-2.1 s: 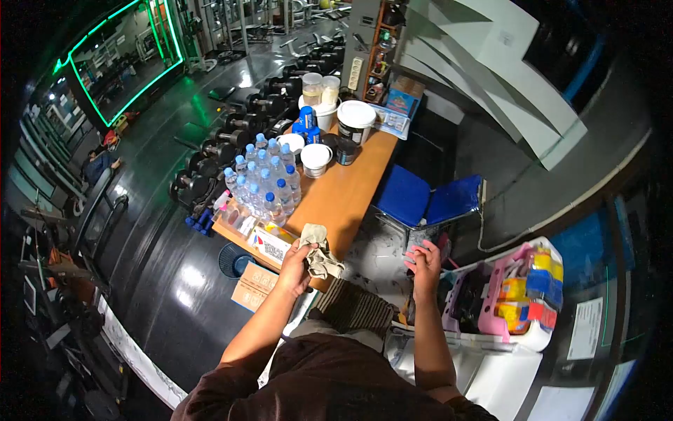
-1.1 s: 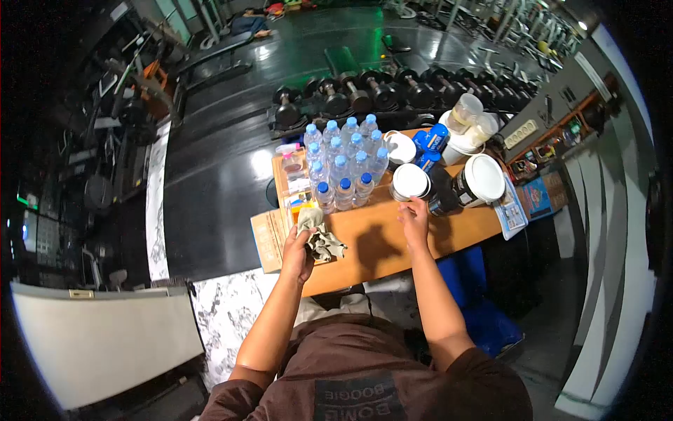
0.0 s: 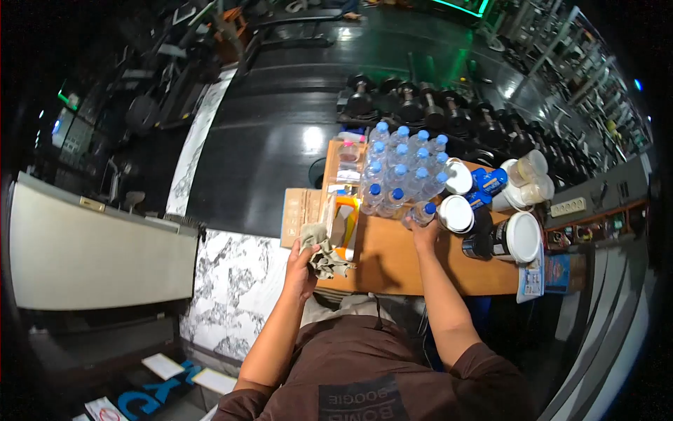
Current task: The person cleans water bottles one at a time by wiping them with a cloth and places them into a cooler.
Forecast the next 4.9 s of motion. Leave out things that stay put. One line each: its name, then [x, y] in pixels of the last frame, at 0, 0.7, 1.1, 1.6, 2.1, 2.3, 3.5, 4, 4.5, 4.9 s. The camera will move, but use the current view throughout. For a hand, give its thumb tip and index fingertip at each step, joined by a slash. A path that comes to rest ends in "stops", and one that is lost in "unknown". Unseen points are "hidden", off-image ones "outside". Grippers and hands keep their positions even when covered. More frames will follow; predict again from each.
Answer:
beige cloth: [324, 254] [298, 218] [277, 185] [288, 194] [334, 218] [334, 229] [339, 227] [344, 215] [316, 212] [326, 247]
water bottle with dark blue cap: [420, 216] [390, 248] [315, 264] [290, 258] [310, 267] [316, 274] [311, 277] [307, 282] [304, 288] [321, 276]
left hand: [315, 245]/[314, 231] [280, 196]/[294, 191] [258, 159]/[280, 155] [281, 208]/[306, 169] [315, 222]/[334, 196] [315, 230]/[342, 207] [325, 236]/[346, 200] [327, 224]/[343, 192] [312, 230]/[316, 186] [307, 256]/[329, 238]
right hand: [407, 215]/[424, 205] [381, 242]/[410, 222] [305, 260]/[336, 233] [278, 255]/[316, 221] [298, 256]/[334, 222] [303, 260]/[337, 229] [299, 267]/[331, 234] [296, 266]/[312, 247] [334, 278]/[314, 250] [368, 261]/[332, 236]

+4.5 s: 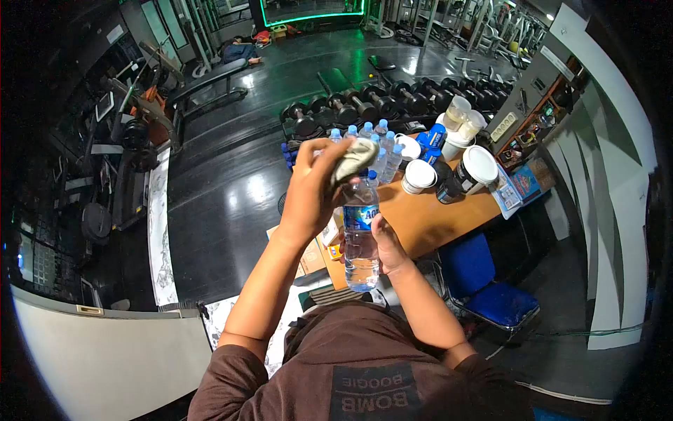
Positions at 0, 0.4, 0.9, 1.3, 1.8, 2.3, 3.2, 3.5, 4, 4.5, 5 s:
beige cloth: [354, 160] [365, 190] [362, 192] [370, 200] [361, 182] [369, 236] [369, 222] [371, 196] [367, 208] [376, 242] [383, 220]
water bottle with dark blue cap: [362, 232] [366, 225] [366, 225] [367, 225] [365, 224] [376, 210] [375, 208] [368, 219] [370, 216] [379, 200] [378, 204]
left hand: [353, 179]/[351, 139] [351, 210]/[367, 177] [344, 209]/[358, 182] [356, 217]/[372, 195] [346, 198]/[363, 174] [351, 242]/[371, 226] [355, 231]/[371, 215] [358, 209]/[370, 187] [355, 221]/[367, 195] [358, 246]/[379, 232] [365, 228]/[386, 214]
right hand: [379, 211]/[350, 211] [390, 198]/[355, 200] [389, 196]/[352, 203] [385, 196]/[359, 192] [383, 195]/[356, 196] [395, 185]/[366, 184] [393, 184]/[361, 187] [383, 192]/[362, 186] [387, 187]/[357, 187] [402, 178]/[371, 180] [401, 176]/[365, 182]

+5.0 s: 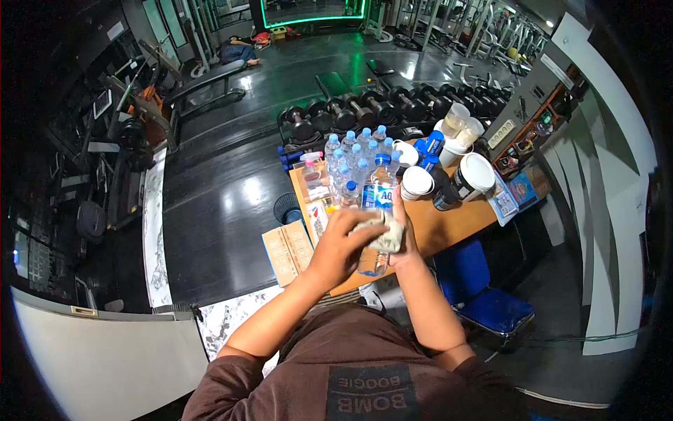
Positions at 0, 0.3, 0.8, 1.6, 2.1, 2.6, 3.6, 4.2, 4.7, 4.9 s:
beige cloth: [382, 230] [381, 257] [383, 259] [373, 276] [378, 260] [375, 241] [349, 186] [395, 214] [390, 188] [394, 214]
water bottle with dark blue cap: [376, 214] [386, 208] [387, 210] [386, 215] [382, 217] [375, 222] [377, 227] [384, 225] [375, 230] [382, 225]
left hand: [364, 237]/[385, 225] [360, 261]/[385, 251] [358, 265]/[383, 255] [349, 280]/[377, 269] [355, 265]/[379, 252] [353, 250]/[377, 235] [341, 201]/[349, 175] [375, 226]/[397, 203] [374, 197]/[393, 175] [375, 224]/[396, 202]
right hand: [400, 186]/[364, 191] [410, 183]/[376, 191] [414, 186]/[379, 191] [414, 190]/[381, 200] [404, 193]/[375, 193] [399, 195]/[367, 198] [398, 205]/[361, 217] [408, 200]/[380, 194] [395, 205]/[363, 211] [404, 200]/[377, 193]

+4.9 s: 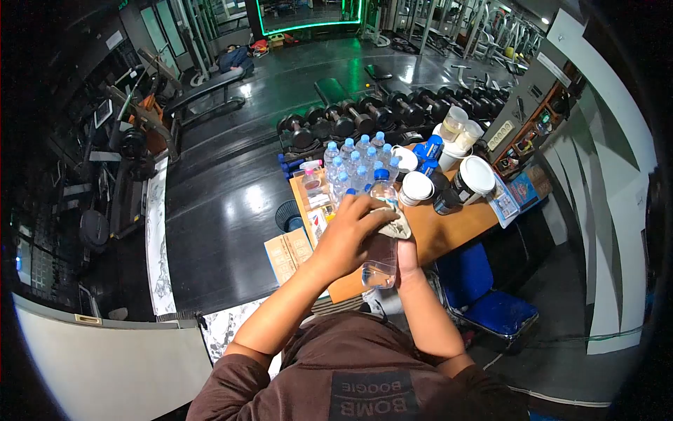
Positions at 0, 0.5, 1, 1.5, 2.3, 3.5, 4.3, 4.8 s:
beige cloth: [391, 222] [380, 195] [378, 207] [391, 240] [388, 253] [374, 225] [380, 230] [373, 268]
left hand: [373, 233]/[393, 211] [365, 208]/[382, 183] [358, 220]/[379, 194] [367, 248]/[392, 231] [364, 259]/[391, 244] [353, 236]/[375, 213] [357, 242]/[379, 221] [351, 276]/[379, 258]
right hand: [402, 207]/[375, 201] [391, 211]/[360, 218] [400, 209]/[367, 213] [402, 203]/[368, 203] [405, 201]/[371, 205] [398, 208]/[364, 207] [397, 205]/[363, 206] [405, 201]/[369, 212]

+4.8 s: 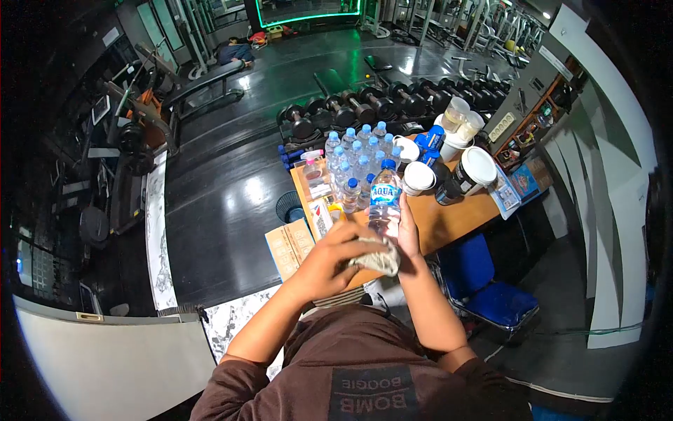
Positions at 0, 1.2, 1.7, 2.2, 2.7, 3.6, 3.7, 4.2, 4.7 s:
beige cloth: [379, 257] [375, 275] [339, 239] [359, 160] [381, 196] [388, 228] [382, 237] [379, 215] [366, 210]
water bottle with dark blue cap: [384, 213] [381, 216] [384, 219] [367, 227] [371, 225] [373, 218] [374, 216] [369, 222] [366, 223]
left hand: [356, 265]/[385, 246] [345, 283]/[377, 269] [338, 249]/[340, 227] [361, 167]/[362, 147] [369, 212]/[381, 188] [373, 240]/[388, 220] [372, 244]/[387, 226] [361, 230]/[378, 210] [357, 222]/[366, 196]
right hand: [409, 190]/[372, 201] [406, 194]/[369, 207] [405, 198]/[375, 203] [393, 201]/[355, 212] [390, 204]/[366, 201] [390, 198]/[364, 200] [395, 197]/[368, 198] [388, 199]/[363, 197] [381, 199]/[358, 199]

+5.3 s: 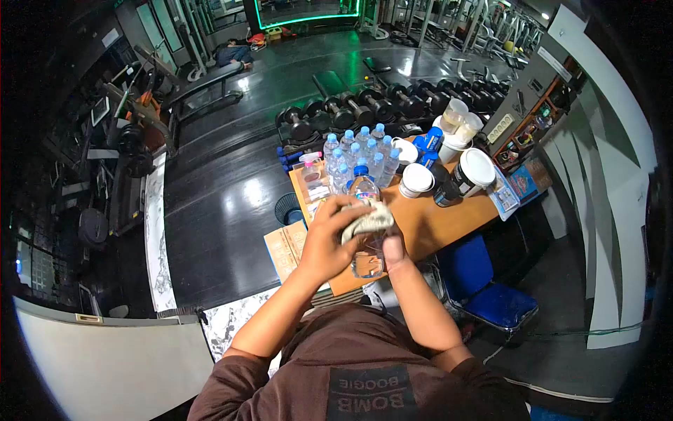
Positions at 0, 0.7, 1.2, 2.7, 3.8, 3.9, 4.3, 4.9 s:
beige cloth: [368, 221] [371, 248] [380, 275] [353, 260] [369, 182] [377, 200] [369, 173] [374, 210]
water bottle with dark blue cap: [366, 224] [377, 216] [377, 215] [375, 215] [369, 228] [371, 225] [369, 226] [377, 220]
left hand: [361, 234]/[371, 207] [357, 263]/[381, 242] [359, 282]/[387, 266] [353, 274]/[361, 251] [363, 197]/[368, 173] [369, 212]/[376, 190] [365, 179]/[369, 156] [371, 219]/[381, 197]

